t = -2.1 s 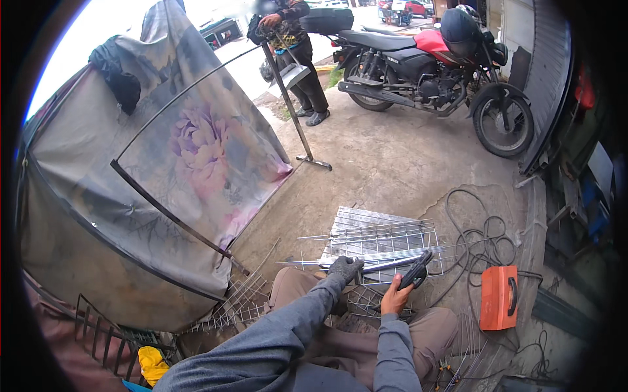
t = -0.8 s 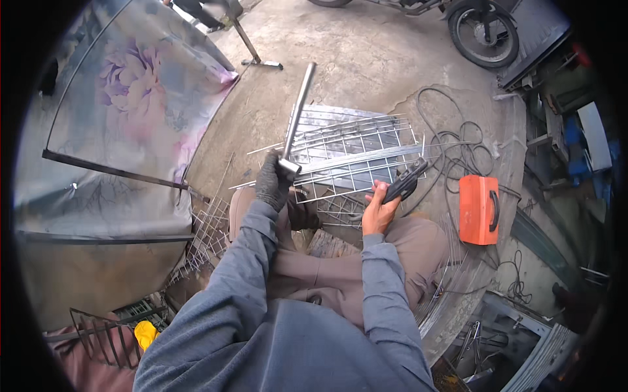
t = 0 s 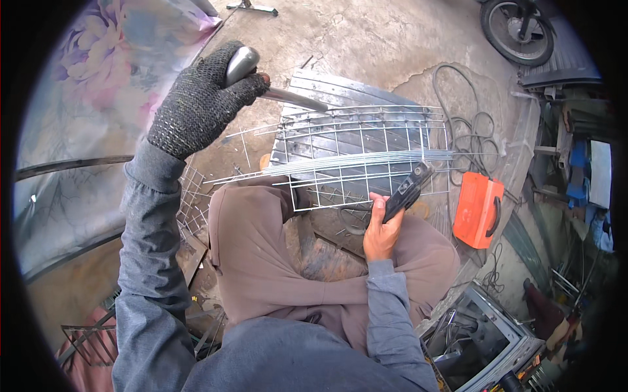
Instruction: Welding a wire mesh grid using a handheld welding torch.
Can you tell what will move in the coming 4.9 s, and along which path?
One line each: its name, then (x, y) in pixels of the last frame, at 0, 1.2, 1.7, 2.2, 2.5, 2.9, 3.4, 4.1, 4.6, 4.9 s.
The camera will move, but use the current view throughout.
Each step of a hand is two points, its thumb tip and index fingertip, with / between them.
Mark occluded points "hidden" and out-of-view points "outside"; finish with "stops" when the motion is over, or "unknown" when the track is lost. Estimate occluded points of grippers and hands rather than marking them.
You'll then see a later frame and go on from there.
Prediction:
metal pipe-handled hammer: (275, 93) (306, 95) (317, 88) (322, 90) (316, 86) (320, 91) (318, 95) (312, 104) (312, 104) (320, 106)
black welding electrode holder: (406, 192) (406, 192) (404, 193) (401, 187) (398, 185) (400, 185) (377, 175) (359, 170) stops
left hand: (265, 78)/(251, 72) (312, 87)/(295, 66) (328, 77)/(318, 48) (337, 73)/(330, 49) (330, 64)/(321, 44) (333, 69)/(325, 48) (326, 67)/(320, 54) (313, 57)/(308, 42) (308, 55)/(288, 55) (324, 55)/(303, 53)
right hand: (379, 201)/(383, 197) (379, 203)/(382, 200) (377, 202)/(381, 198) (374, 198)/(379, 196) (374, 197)/(377, 195) (374, 197)/(379, 194) (359, 195)/(369, 193) (345, 193)/(358, 187) (349, 189)/(358, 184) (350, 190)/(360, 186)

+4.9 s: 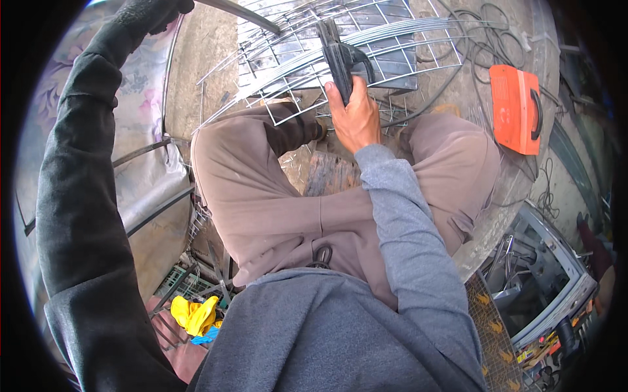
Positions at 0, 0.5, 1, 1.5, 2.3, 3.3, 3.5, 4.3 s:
metal pipe-handled hammer: (237, 11) (234, 11) (248, 8) (251, 12) stops
black welding electrode holder: (339, 60) (334, 59) (335, 61) (325, 65) stops

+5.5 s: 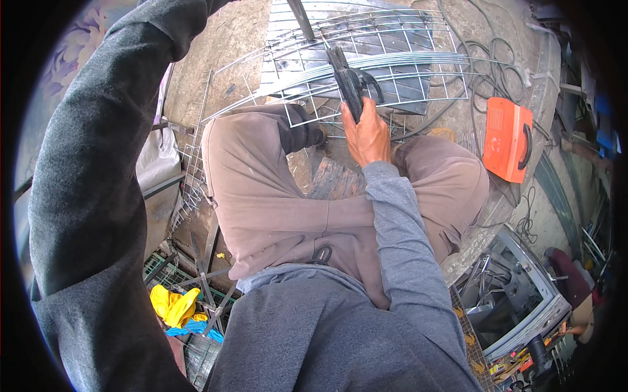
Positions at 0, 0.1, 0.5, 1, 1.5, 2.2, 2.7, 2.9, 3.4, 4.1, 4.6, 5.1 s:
metal pipe-handled hammer: (300, 16) (299, 16) (299, 15) (298, 14) (296, 13) outside outside (289, 5) (262, 76) (366, 81) (360, 82) (360, 82)
black welding electrode holder: (348, 83) (348, 83) (355, 88) (354, 79) (351, 81) (354, 77) (355, 75) (365, 78) (400, 83) (420, 91) (401, 86) (399, 85)
left hand: outside outside outside outside outside outside outside outside (254, 116)/(254, 116) (348, 93)/(333, 82) (313, 89)/(304, 82) (269, 70)/(254, 60)
right hand: (344, 107)/(359, 103) (344, 107)/(358, 103) (348, 109)/(364, 103) (348, 104)/(363, 100) (345, 105)/(360, 101) (346, 100)/(359, 98) (348, 98)/(361, 96) (352, 101)/(366, 99) (373, 101)/(386, 99) (393, 100)/(403, 96) (375, 101)/(385, 95) (373, 101)/(384, 95)

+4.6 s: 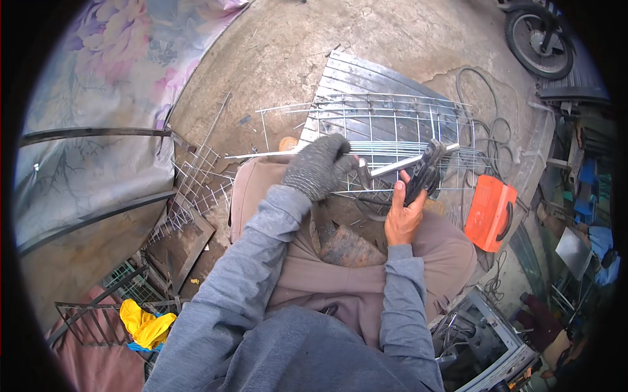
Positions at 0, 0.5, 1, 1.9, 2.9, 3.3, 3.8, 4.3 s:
left hand: (350, 160)/(341, 149) (310, 125)/(296, 109) (314, 126)/(294, 115) (313, 129)/(294, 119) (301, 122)/(291, 120) (300, 123)/(291, 122) (299, 124)/(291, 120) (285, 117)/(276, 112)

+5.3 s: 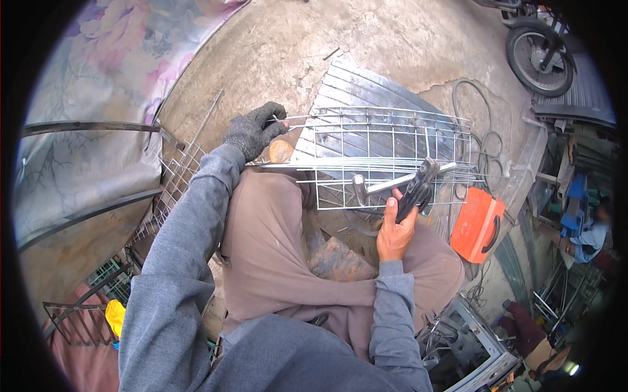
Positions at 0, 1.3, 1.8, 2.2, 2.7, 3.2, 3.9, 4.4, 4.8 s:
black welding electrode holder: (417, 191) (416, 189) (398, 165) (379, 175) (386, 179) (385, 179) (379, 179) stops
left hand: (285, 127)/(278, 120) (283, 125)/(278, 114) (284, 124)/(270, 112) (282, 122)/(258, 107) (283, 126)/(264, 114) stops
right hand: (394, 201)/(399, 193) (392, 202)/(398, 199) (388, 193)/(400, 180) (372, 200)/(386, 187) (377, 206)/(392, 193) (377, 204)/(393, 191) (372, 204)/(388, 190) stops

